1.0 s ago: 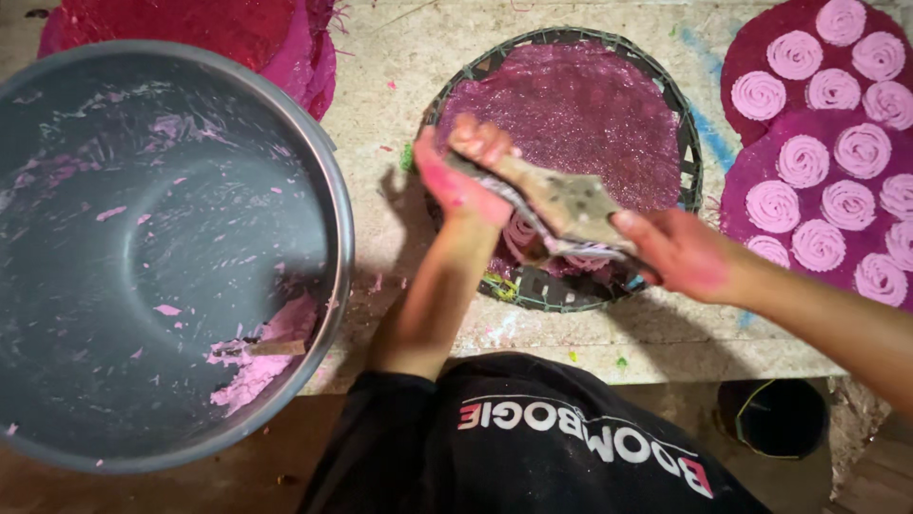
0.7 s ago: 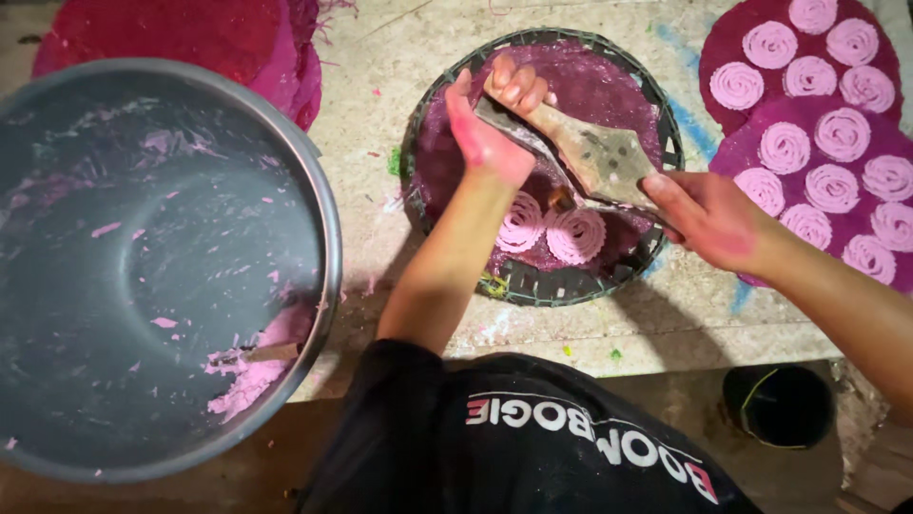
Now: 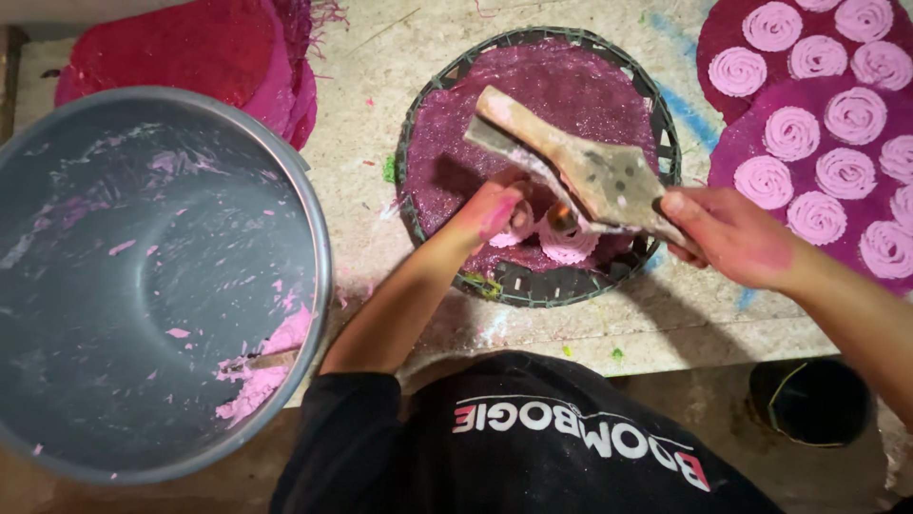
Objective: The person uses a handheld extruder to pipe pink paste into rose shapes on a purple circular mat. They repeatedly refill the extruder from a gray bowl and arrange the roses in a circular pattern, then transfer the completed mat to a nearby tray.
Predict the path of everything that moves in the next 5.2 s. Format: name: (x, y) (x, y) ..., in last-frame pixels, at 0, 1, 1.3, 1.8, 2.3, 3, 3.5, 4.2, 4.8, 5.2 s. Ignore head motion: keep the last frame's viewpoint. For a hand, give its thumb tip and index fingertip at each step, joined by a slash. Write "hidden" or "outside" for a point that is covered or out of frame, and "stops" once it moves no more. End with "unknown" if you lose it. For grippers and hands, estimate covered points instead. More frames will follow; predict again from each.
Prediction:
wooden lever extruder with brass nozzle: (592, 178) (611, 122) (642, 141) (748, 178) (521, 483) (45, 490) outside outside outside outside
thin wooden spatula: (267, 361) (267, 361) (267, 361) (267, 361) (267, 361) (267, 361) (200, 379) (262, 389) (243, 383) (231, 379)
left hand: (531, 188)/(544, 176) (519, 178)/(519, 150) (501, 195)/(514, 181) (488, 210)/(511, 190) outside/(601, 484) (79, 494)/(92, 454) outside outside outside outside
right hand: (663, 194)/(664, 239) (662, 153)/(649, 191) (698, 185)/(658, 226) (800, 255)/(711, 240) (626, 507)/(630, 414) (166, 469)/(154, 435) (194, 410)/(172, 380) (245, 425)/(251, 419) (152, 400)/(171, 380) (176, 373)/(181, 355)

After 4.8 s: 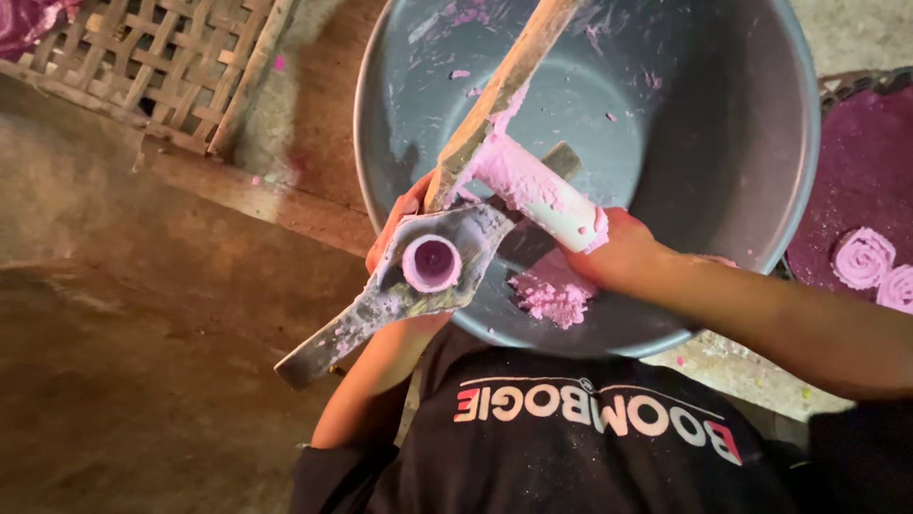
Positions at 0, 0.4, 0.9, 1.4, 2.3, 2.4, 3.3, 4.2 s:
wooden lever extruder with brass nozzle: (442, 228) (444, 223) (443, 192) (540, 197) (479, 92) (458, 66) (526, 73) outside
thin wooden spatula: (611, 269) (623, 261) (642, 248) (657, 223) (578, 89) (554, 151) (625, 257) (625, 257)
left hand: (453, 221)/(437, 173) (469, 226)/(441, 176) (476, 209)/(437, 148) (555, 239)/(556, 174) (484, 121)/(455, 58) (470, 98)/(443, 44) (523, 145)/(523, 118) outside
right hand: (566, 243)/(567, 234) (588, 230)/(589, 216) (667, 260)/(645, 250) (620, 245)/(599, 209) (626, 180)/(611, 110) (579, 209)/(566, 150) (651, 203)/(608, 199) outside

